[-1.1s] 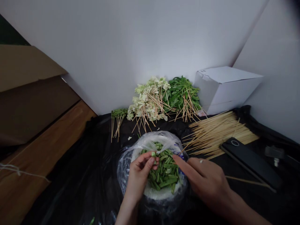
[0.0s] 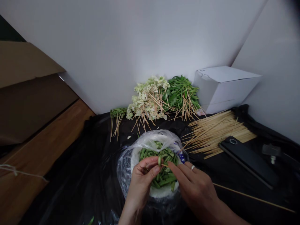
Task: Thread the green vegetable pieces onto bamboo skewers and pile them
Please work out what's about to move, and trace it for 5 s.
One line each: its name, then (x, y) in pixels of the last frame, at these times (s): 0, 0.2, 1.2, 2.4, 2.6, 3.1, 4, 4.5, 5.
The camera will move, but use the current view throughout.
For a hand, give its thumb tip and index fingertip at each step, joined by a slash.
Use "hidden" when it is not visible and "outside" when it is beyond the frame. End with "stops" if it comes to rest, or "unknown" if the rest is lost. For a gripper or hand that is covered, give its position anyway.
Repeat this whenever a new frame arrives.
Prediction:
bamboo skewer: (223, 187) (222, 188) (213, 171) (204, 178) (203, 178) (204, 178) (205, 181) (210, 173) (209, 174)
green vegetable piece: (160, 161) (161, 162) (174, 151) (164, 162) (164, 162) (164, 162) (163, 164) (171, 154) (170, 157)
green vegetable piece: hidden hidden hidden (146, 152) (146, 152) (147, 153) (158, 160) (167, 153) (167, 156)
left hand: (160, 168)/(157, 159) (162, 169)/(160, 160) (167, 164)/(170, 159) (148, 159)/(148, 154) (148, 159)/(147, 155) (146, 158)/(145, 154) (156, 164)/(154, 162) (142, 157)/(143, 154) (149, 159)/(152, 156)
right hand: (181, 173)/(169, 164) (180, 174)/(168, 166) (190, 161)/(180, 153) (183, 172)/(169, 164) (182, 172)/(169, 164) (183, 171)/(170, 164) (184, 174)/(168, 167) (187, 166)/(176, 156) (188, 168)/(175, 158)

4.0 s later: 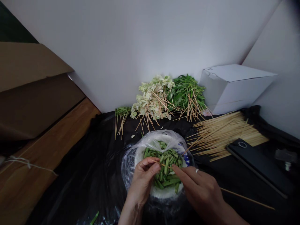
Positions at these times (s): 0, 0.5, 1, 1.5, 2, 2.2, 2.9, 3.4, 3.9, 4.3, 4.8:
bamboo skewer: (212, 185) (217, 176) (216, 177) (214, 178) (213, 181) (213, 180) (214, 181) (218, 178) stops
green vegetable piece: (167, 165) (175, 155) (174, 157) (174, 159) (172, 162) (173, 161) (171, 163) (175, 157) stops
green vegetable piece: (162, 160) (172, 154) (171, 156) (171, 158) (169, 160) (169, 160) (168, 162) (172, 156) stops
green vegetable piece: hidden hidden (151, 151) (151, 154) (153, 152) (153, 152) (156, 155) (168, 156) stops
left hand: (160, 164)/(158, 162) (146, 156)/(147, 154) (153, 159)/(155, 156) (148, 156)/(146, 154) (152, 158)/(150, 153) (151, 158)/(150, 153) (154, 160)/(153, 156) (151, 157)/(150, 152) (152, 165)/(159, 159) (156, 162)/(159, 159) (153, 163)/(155, 163)
right hand: (189, 176)/(173, 168) (192, 168)/(181, 157) (193, 170)/(180, 160) (192, 172)/(180, 162) (191, 173)/(178, 164) (191, 174)/(177, 164) (191, 175)/(177, 165) (192, 170)/(180, 160) stops

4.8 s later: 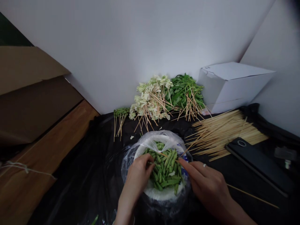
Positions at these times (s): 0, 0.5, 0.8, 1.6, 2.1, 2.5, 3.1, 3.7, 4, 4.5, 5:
bamboo skewer: (216, 179) (213, 180) (212, 181) (213, 181) (213, 183) (220, 194) (216, 188) (210, 177) (209, 177) (209, 180) (209, 182)
green vegetable piece: (174, 159) (172, 161) (171, 162) (171, 162) (171, 164) (176, 170) (170, 166) (172, 161) (172, 161) (170, 164) (170, 165)
green vegetable piece: (171, 158) (169, 160) (168, 161) (168, 161) (168, 162) (172, 168) (167, 165) (169, 160) (169, 159) (167, 163) (167, 165)
green vegetable piece: (168, 157) (166, 159) (165, 160) (165, 160) (165, 162) (169, 167) (165, 164) (167, 159) (166, 159) (165, 163) (165, 164)
green vegetable piece: (152, 162) (151, 151) (154, 152) (153, 151) (154, 154) (155, 159) (162, 162) (165, 158) (164, 158) (162, 161) (162, 163)
left hand: (152, 165)/(154, 165) (150, 155)/(150, 151) (151, 156)/(152, 152) (151, 158)/(150, 153) (151, 158)/(151, 155) (153, 165)/(155, 160) (159, 166)/(162, 168) (147, 157)/(147, 152) (145, 158)/(148, 157) (148, 159)/(149, 155) (149, 161)/(148, 156)
right hand: (193, 171)/(180, 161) (190, 173)/(177, 163) (190, 174)/(176, 164) (189, 174)/(176, 164) (191, 175)/(176, 166) (199, 187)/(180, 174) (188, 177)/(174, 169) (188, 170)/(176, 163) (188, 171)/(176, 163) (188, 175)/(174, 165) (187, 176)/(174, 167)

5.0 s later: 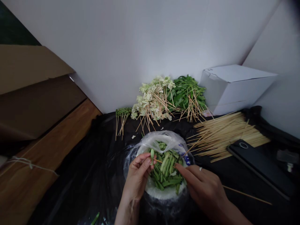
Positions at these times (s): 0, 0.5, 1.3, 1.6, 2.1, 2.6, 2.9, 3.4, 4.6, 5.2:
bamboo skewer: (211, 181) (211, 184) (221, 176) (216, 178) (217, 179) (215, 180) (213, 181) (213, 181) (170, 164) (120, 145)
green vegetable piece: (172, 164) (172, 166) (180, 154) (177, 158) (178, 159) (176, 161) (174, 163) (174, 162) (138, 150) (97, 125)
green vegetable piece: (169, 164) (169, 165) (178, 153) (175, 157) (176, 158) (174, 159) (171, 161) (171, 161) (136, 150) (94, 125)
green vegetable piece: (167, 163) (167, 165) (176, 152) (172, 156) (173, 157) (171, 159) (169, 161) (169, 160) (134, 149) (90, 124)
green vegetable piece: (165, 162) (165, 163) (173, 151) (170, 155) (171, 156) (169, 157) (166, 160) (167, 159) (132, 148) (87, 124)
green vegetable piece: (152, 155) (156, 157) (168, 149) (166, 153) (166, 154) (164, 156) (162, 158) (163, 157) (128, 145) (83, 123)
green vegetable piece: hidden hidden hidden hidden hidden (154, 153) (156, 153) (157, 154) (125, 145) (80, 124)
left hand: (152, 159)/(151, 155) (155, 162)/(153, 158) (150, 159)/(151, 157) (151, 171)/(162, 164) (156, 168)/(159, 167) (152, 155)/(152, 151) (155, 156)/(155, 152) (156, 158)/(156, 154) (127, 150)/(128, 146) (124, 144)/(126, 137)
right hand: (189, 175)/(176, 166) (189, 176)/(176, 168) (197, 168)/(184, 157) (194, 170)/(181, 161) (195, 172)/(181, 162) (193, 172)/(180, 163) (191, 174)/(178, 165) (192, 174)/(178, 164) (193, 174)/(180, 166) (186, 173)/(178, 162)

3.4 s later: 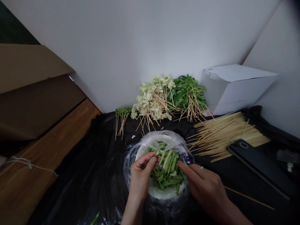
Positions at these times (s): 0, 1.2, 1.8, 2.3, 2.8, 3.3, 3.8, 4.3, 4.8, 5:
bamboo skewer: (214, 181) (171, 164) (120, 145) (112, 123) (116, 125) stops
bamboo skewer: hidden hidden hidden hidden hidden hidden (212, 157) (224, 177) (214, 173) (201, 163)
green vegetable piece: (174, 162) (138, 150) (97, 125) (111, 109) (118, 112) (119, 112) hidden hidden hidden hidden
green vegetable piece: (172, 161) (136, 150) (94, 125) (110, 108) (118, 111) (119, 111) hidden hidden hidden hidden
green vegetable piece: (169, 160) (134, 149) (90, 124) (110, 106) (118, 110) (119, 110) hidden hidden hidden hidden
green vegetable piece: (167, 159) (132, 148) (86, 123) (110, 106) (118, 109) (119, 109) hidden hidden hidden hidden
green vegetable piece: (163, 157) (128, 145) (83, 123) (109, 105) (118, 107) (119, 108) hidden hidden hidden hidden
green vegetable piece: (157, 154) (125, 145) (79, 124) (109, 103) (118, 106) (119, 107) hidden hidden hidden hidden
left hand: (156, 158)/(156, 153) (126, 150)/(128, 145) (124, 144)/(126, 137) (116, 120)/(115, 120) (120, 123)/(117, 123) (126, 134)/(125, 132) (162, 161)/(167, 160) (163, 160)/(166, 157) (172, 156)/(172, 145) (171, 160)/(171, 150)
right hand: (192, 174)/(178, 164) (193, 174)/(180, 166) (186, 173)/(178, 162) (200, 168)/(192, 160) (204, 157)/(196, 149) (204, 145)/(194, 141) (197, 159)/(186, 150) (204, 169)/(190, 159) (190, 161)/(188, 149) (181, 153)/(184, 144)

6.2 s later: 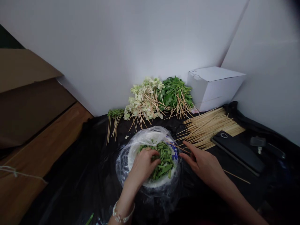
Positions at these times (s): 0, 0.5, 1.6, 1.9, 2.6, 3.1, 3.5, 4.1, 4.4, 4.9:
bamboo skewer: (209, 163) (209, 166) (196, 171) (195, 170) (201, 167) (199, 169) (200, 169) (204, 173) (202, 173) (200, 173)
green vegetable piece: hidden (152, 150) (146, 150) (145, 150) (150, 150) (151, 147) (151, 146) (152, 147) (151, 146) (156, 151)
left hand: (158, 159)/(161, 156) (154, 155)/(155, 151) (146, 149)/(145, 145) (146, 149)/(145, 146) (149, 154)/(150, 150) (151, 152)/(149, 147) (152, 152)/(150, 148) (150, 154)/(152, 151) (149, 155)/(150, 150) (154, 158)/(156, 153)
right hand: (182, 153)/(183, 143) (182, 154)/(177, 149) (182, 166)/(168, 157) (182, 166)/(167, 157) (184, 162)/(172, 154) (182, 164)/(170, 156) (182, 163)/(171, 155) (183, 165)/(171, 157) (181, 165)/(170, 158) (180, 164)/(168, 157)

